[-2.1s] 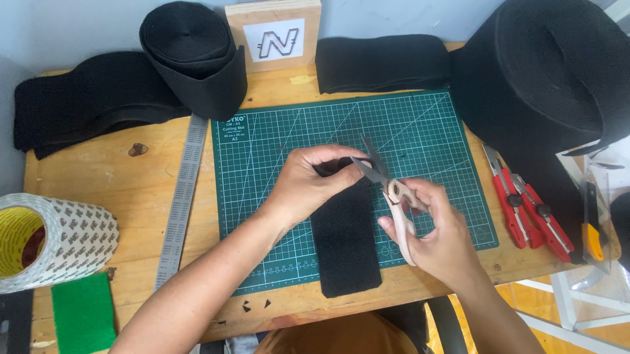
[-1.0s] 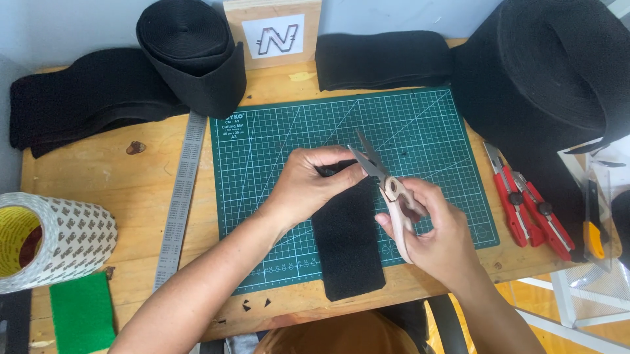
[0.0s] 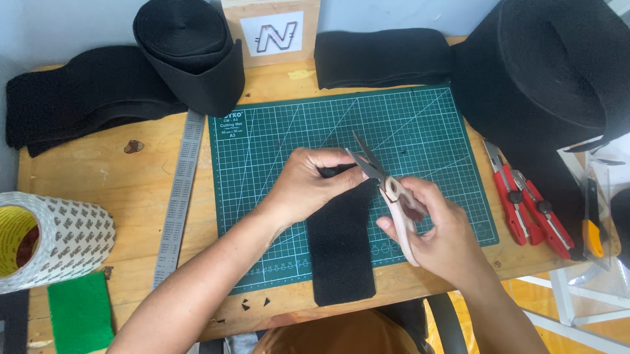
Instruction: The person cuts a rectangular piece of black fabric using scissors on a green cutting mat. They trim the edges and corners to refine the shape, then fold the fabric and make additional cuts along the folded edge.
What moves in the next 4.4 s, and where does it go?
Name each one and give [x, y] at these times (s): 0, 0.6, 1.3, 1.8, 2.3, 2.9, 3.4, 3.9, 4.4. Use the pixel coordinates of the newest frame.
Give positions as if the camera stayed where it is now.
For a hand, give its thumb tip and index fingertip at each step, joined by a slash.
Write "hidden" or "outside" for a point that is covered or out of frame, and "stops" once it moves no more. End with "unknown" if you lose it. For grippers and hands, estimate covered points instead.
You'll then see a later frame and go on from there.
black fabric strip: [341, 236] [339, 238] [339, 238] [339, 222] [329, 201] [327, 193] [323, 154] [317, 146] [308, 126]
pale pink scissors: [390, 188] [389, 187] [391, 182] [474, 165] stops
left hand: [371, 172]/[376, 158] [373, 175]/[377, 161] [370, 173]/[375, 162] [347, 155]/[352, 127] [326, 127]/[329, 114] [310, 109]/[316, 99] [316, 119]/[320, 116] [305, 108]/[309, 102] [283, 95]/[292, 87]
right hand: [381, 223]/[394, 186] [379, 226]/[393, 187] [381, 219]/[393, 190] [464, 191]/[495, 181] [485, 198]/[493, 176] [347, 163]/[355, 127] [348, 126]/[350, 112] [344, 138]/[345, 117] [340, 161]/[334, 145]

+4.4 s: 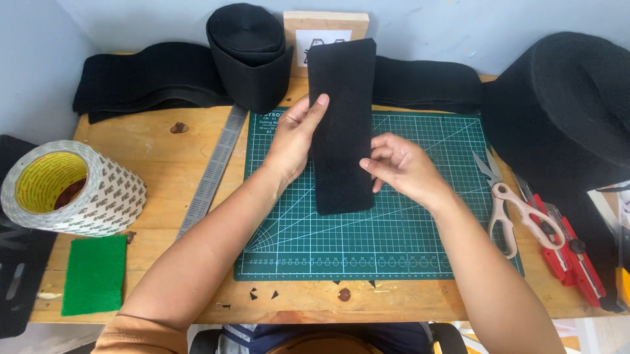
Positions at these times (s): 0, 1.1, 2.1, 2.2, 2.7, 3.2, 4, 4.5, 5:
black fabric strip: [343, 128] [323, 133] [322, 128] [323, 129] [334, 180] [334, 200] [336, 198] [340, 200] [343, 200]
pale pink scissors: [501, 191] [501, 191] [501, 191] [501, 191] [501, 191] [501, 191] [499, 192] [495, 192] [508, 171]
left hand: [326, 95]/[334, 90] [306, 82]/[307, 75] [288, 68]/[289, 70] [290, 68]/[292, 72] [344, 115]/[342, 120] [367, 139]/[369, 127] [360, 135]/[352, 128] [363, 137]/[362, 126] [370, 142]/[370, 127]
right hand: [368, 166]/[364, 150] [375, 190]/[367, 192] [380, 180]/[369, 178] [381, 183]/[371, 180] [386, 149]/[381, 133] [382, 150]/[379, 150] [495, 227]/[526, 208] [502, 234]/[517, 209] [484, 211]/[512, 169]

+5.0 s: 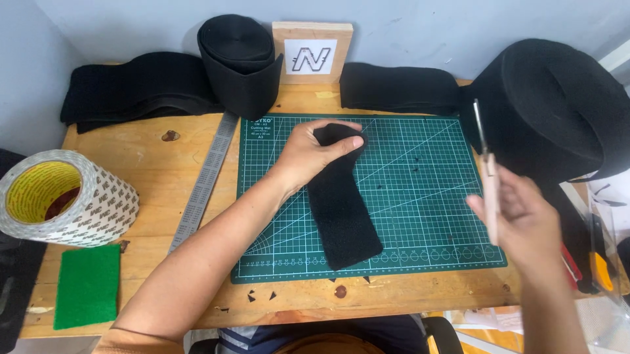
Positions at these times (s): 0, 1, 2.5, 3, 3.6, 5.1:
black fabric strip: [338, 200] [354, 192] [351, 201] [350, 201] [350, 203] [349, 193]
pale pink scissors: [488, 167] [382, 154] [381, 159] [380, 158] [381, 159] [406, 137]
left hand: [361, 144]/[360, 130] [355, 144]/[355, 128] [360, 154]/[359, 142] [360, 152]/[359, 144] [365, 153]/[364, 145] [355, 131]/[355, 112]
right hand: [469, 205]/[492, 165] [381, 186]/[393, 144] [386, 192]/[390, 148] [386, 190]/[389, 149] [383, 191]/[387, 150] [386, 174]/[397, 144]

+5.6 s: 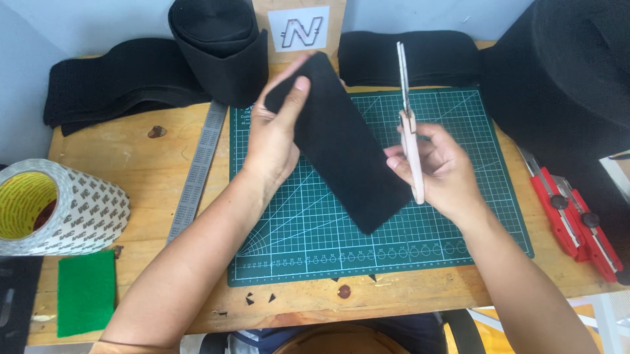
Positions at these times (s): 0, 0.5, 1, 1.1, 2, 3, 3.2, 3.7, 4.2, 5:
black fabric strip: [341, 146] [360, 122] [350, 194] [354, 193] [347, 190] [355, 130] [361, 123] [343, 129] [326, 121] [295, 97]
pale pink scissors: [408, 123] [424, 116] [416, 125] [422, 121] [404, 131] [474, 93] [476, 91] [439, 109] [420, 120] [400, 138]
left hand: [306, 84]/[307, 56] [295, 84]/[283, 53] [375, 161]/[371, 160] [372, 161]/[369, 156] [370, 137]/[380, 130] [410, 208]/[376, 226] [406, 164]/[391, 169] [381, 153]/[382, 139] [382, 148]/[381, 164] [364, 121]/[359, 129]
right hand: [390, 167]/[398, 132] [408, 160]/[425, 120] [400, 167]/[417, 128] [402, 161]/[421, 124] [390, 172]/[401, 137] [428, 131]/[450, 111] [428, 130]/[446, 110] [404, 154]/[425, 121] [393, 162]/[414, 127] [390, 176]/[375, 143]

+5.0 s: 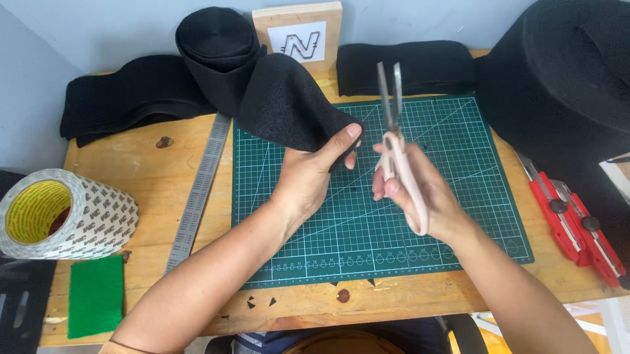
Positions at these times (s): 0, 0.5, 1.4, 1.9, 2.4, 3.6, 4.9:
black fabric strip: [292, 108] [302, 111] [301, 113] [301, 114] [298, 115] [300, 117] [338, 126]
pale pink scissors: [394, 145] [381, 158] [378, 157] [379, 157] [378, 155] [389, 143] [421, 127]
left hand: [359, 129]/[354, 137] [364, 137]/[362, 140] [363, 132]/[360, 138] [365, 136]/[362, 143] [365, 133]/[361, 144] [365, 138]/[363, 148] [371, 157]/[371, 149]
right hand: [384, 181]/[371, 151] [371, 194]/[362, 159] [368, 191]/[364, 161] [367, 190]/[362, 162] [371, 189]/[367, 161] [378, 178]/[373, 158] [384, 170]/[405, 144]

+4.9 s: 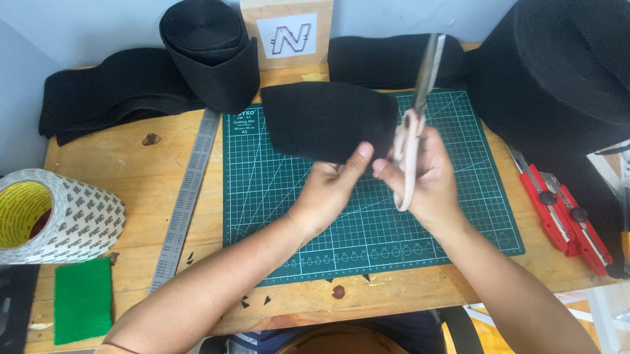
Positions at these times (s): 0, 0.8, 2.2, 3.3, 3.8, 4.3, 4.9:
black fabric strip: [330, 121] [281, 173] [268, 158] [269, 145] stops
pale pink scissors: [413, 122] [396, 130] [389, 143] [386, 153] stops
left hand: [364, 152]/[364, 145] [376, 179]/[352, 124] [363, 143]/[365, 132] [362, 148]/[365, 140] [362, 144]/[365, 138] [360, 145]/[364, 138] [364, 141]/[370, 135]
right hand: [377, 165]/[398, 139] [380, 177]/[393, 136] [389, 180]/[379, 160] [387, 188]/[392, 139] [384, 186]/[389, 141] [381, 187]/[387, 143] [382, 188]/[384, 147]

